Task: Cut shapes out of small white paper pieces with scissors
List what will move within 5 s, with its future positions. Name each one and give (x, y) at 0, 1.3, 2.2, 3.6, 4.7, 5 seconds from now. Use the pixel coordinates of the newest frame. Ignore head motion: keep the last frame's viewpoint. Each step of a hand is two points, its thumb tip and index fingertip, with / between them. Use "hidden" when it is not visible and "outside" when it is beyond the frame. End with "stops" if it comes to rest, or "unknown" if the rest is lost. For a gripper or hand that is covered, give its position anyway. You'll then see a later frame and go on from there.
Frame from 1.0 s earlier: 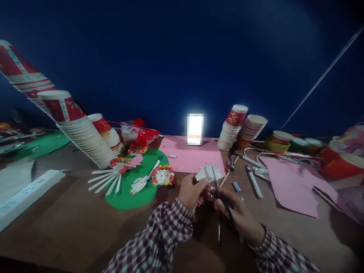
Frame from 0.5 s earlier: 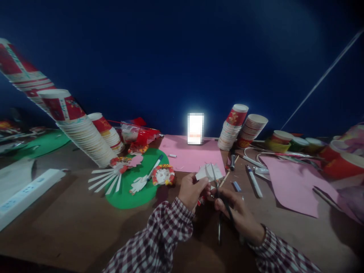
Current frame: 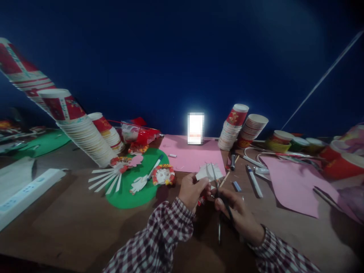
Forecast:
left hand: (210, 177)/(208, 178) (213, 178)/(209, 180) (212, 179)/(210, 184) stops

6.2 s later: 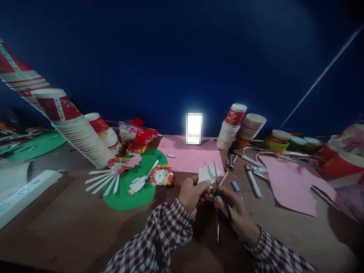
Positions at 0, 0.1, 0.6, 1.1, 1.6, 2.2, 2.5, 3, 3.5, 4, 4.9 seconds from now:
left hand: (211, 181)/(209, 187) (212, 181)/(209, 187) (211, 180)/(209, 187) (211, 180)/(209, 182) (211, 181)/(210, 185) (213, 180)/(211, 180) (214, 182)/(210, 185) (212, 181)/(209, 187) (213, 181)/(209, 187) (213, 181)/(209, 186) (210, 180)/(208, 179)

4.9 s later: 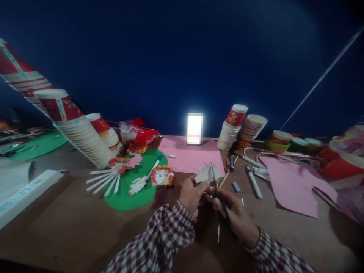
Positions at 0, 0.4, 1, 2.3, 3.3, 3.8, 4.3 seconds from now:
black-handled scissors: (217, 193) (213, 197) (212, 200) (212, 200) (215, 198) stops
small white paper piece: (207, 174) (201, 168) (196, 163) (196, 164) (208, 175) stops
left hand: (211, 181)/(209, 180) (203, 172)/(197, 175) (197, 169)/(191, 171) (198, 169)/(191, 172) (209, 180)/(200, 181) stops
right hand: (213, 200)/(207, 191) (210, 206)/(205, 199) (214, 211)/(207, 210) (214, 210)/(206, 207) (215, 204)/(208, 203) stops

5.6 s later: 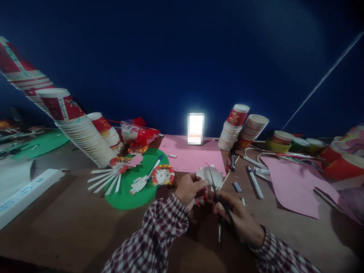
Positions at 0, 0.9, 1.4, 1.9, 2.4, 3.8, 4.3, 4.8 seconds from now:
left hand: (212, 181)/(203, 183) (213, 181)/(204, 184) (214, 181)/(204, 183) (213, 181)/(205, 183) (217, 183)/(208, 186) (214, 187)/(207, 188) stops

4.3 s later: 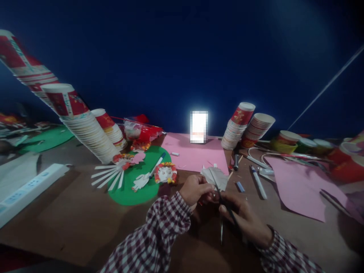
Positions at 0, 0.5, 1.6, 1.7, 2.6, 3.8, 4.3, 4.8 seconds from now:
left hand: (217, 186)/(209, 188) (216, 188)/(210, 189) (214, 175)/(213, 184) (214, 176)/(212, 183) (215, 184)/(210, 187) stops
right hand: (219, 207)/(210, 195) (219, 210)/(210, 199) (222, 201)/(214, 201) (222, 201)/(214, 201) (220, 208)/(213, 203) (220, 212)/(215, 208) stops

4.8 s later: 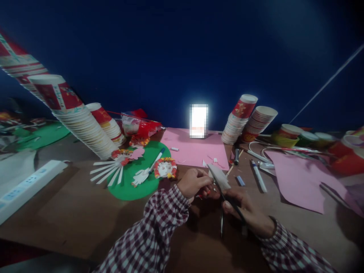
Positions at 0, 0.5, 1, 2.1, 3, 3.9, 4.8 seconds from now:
right hand: (221, 205)/(215, 200) (222, 205)/(215, 200) (223, 201)/(215, 199) (226, 201)/(223, 206) (224, 204)/(217, 202) (223, 203)/(221, 205) (223, 203)/(222, 207)

